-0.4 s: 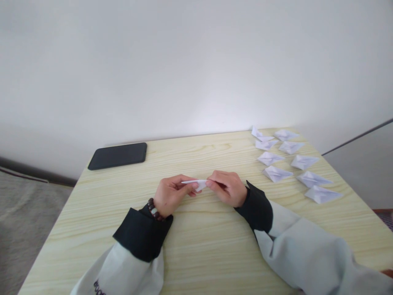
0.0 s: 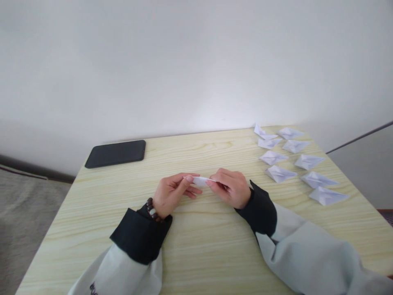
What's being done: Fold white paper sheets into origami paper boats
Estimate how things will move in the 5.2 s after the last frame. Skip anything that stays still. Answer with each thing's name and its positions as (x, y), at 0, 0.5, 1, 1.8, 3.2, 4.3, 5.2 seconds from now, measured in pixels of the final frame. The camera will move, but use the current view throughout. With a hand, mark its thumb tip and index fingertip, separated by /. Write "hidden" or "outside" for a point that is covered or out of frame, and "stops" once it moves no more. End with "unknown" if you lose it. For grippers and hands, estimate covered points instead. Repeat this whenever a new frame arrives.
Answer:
left hand: (196, 178)/(200, 178) (198, 185)/(200, 182) (201, 188)/(201, 188) (195, 180)/(199, 181) (199, 184)/(201, 173) (197, 178)/(195, 168) (196, 177)/(195, 173)
right hand: (210, 183)/(210, 187) (209, 184)/(208, 188) (207, 188)/(204, 189) (208, 185)/(206, 188) (204, 187)/(203, 177) (210, 182)/(200, 180) (199, 191)/(202, 185)

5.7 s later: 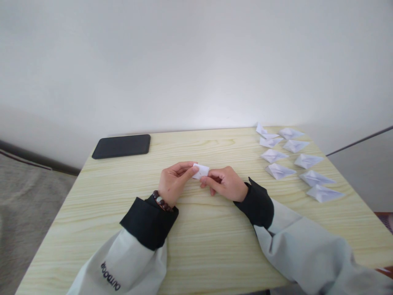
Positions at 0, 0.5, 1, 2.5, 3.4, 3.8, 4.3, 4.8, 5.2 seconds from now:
left hand: (199, 168)/(197, 164) (202, 174)/(198, 167) (204, 175)/(201, 175) (209, 186)/(206, 185) (207, 174)/(208, 178) (206, 178)/(204, 173) (206, 176)/(205, 174) (206, 178)/(205, 175) (208, 181)/(206, 175)
right hand: (202, 180)/(204, 188) (204, 181)/(206, 189) (203, 186)/(208, 194) (209, 173)/(209, 181) (209, 169)/(208, 176) (207, 176)/(212, 185) (207, 177)/(214, 184) (207, 178)/(213, 184) (209, 174)/(212, 184)

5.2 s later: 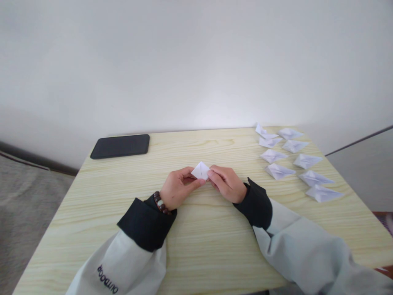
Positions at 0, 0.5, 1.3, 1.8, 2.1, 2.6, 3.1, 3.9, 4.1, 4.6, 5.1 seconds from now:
white folded origami paper: (201, 171) (202, 175) (203, 184) (203, 181) (203, 177) (202, 164) (199, 166) (200, 172) stops
left hand: (207, 181)/(205, 175) (200, 174)/(203, 182) (204, 176)/(203, 177) (203, 177)/(205, 175) (201, 172)/(201, 171) (185, 163)/(185, 163) (185, 163)/(183, 163) (197, 179)/(194, 172) (196, 178)/(192, 174) (197, 174)/(195, 166) (194, 171)/(196, 166)
right hand: (208, 174)/(211, 184) (208, 175)/(213, 185) (206, 177)/(206, 180) (207, 174)/(206, 179) (211, 170)/(209, 173) (221, 160)/(218, 161) (214, 175)/(204, 167) (208, 177)/(206, 177) (209, 175)/(206, 176) (206, 174)/(210, 173) (211, 166)/(208, 164)

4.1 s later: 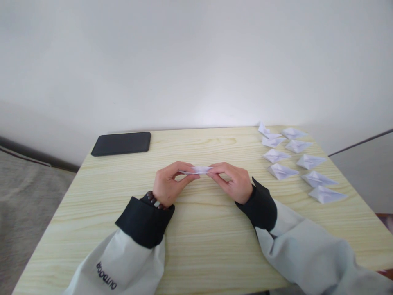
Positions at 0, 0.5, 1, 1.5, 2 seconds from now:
left hand: (198, 177)/(194, 173) (200, 172)/(197, 165) (196, 169)/(198, 164) (200, 175)/(204, 171) (202, 178)/(204, 177)
right hand: (211, 174)/(209, 175) (208, 173)/(213, 171) (214, 165)/(210, 162) (209, 177)/(203, 168) (209, 180)/(204, 178)

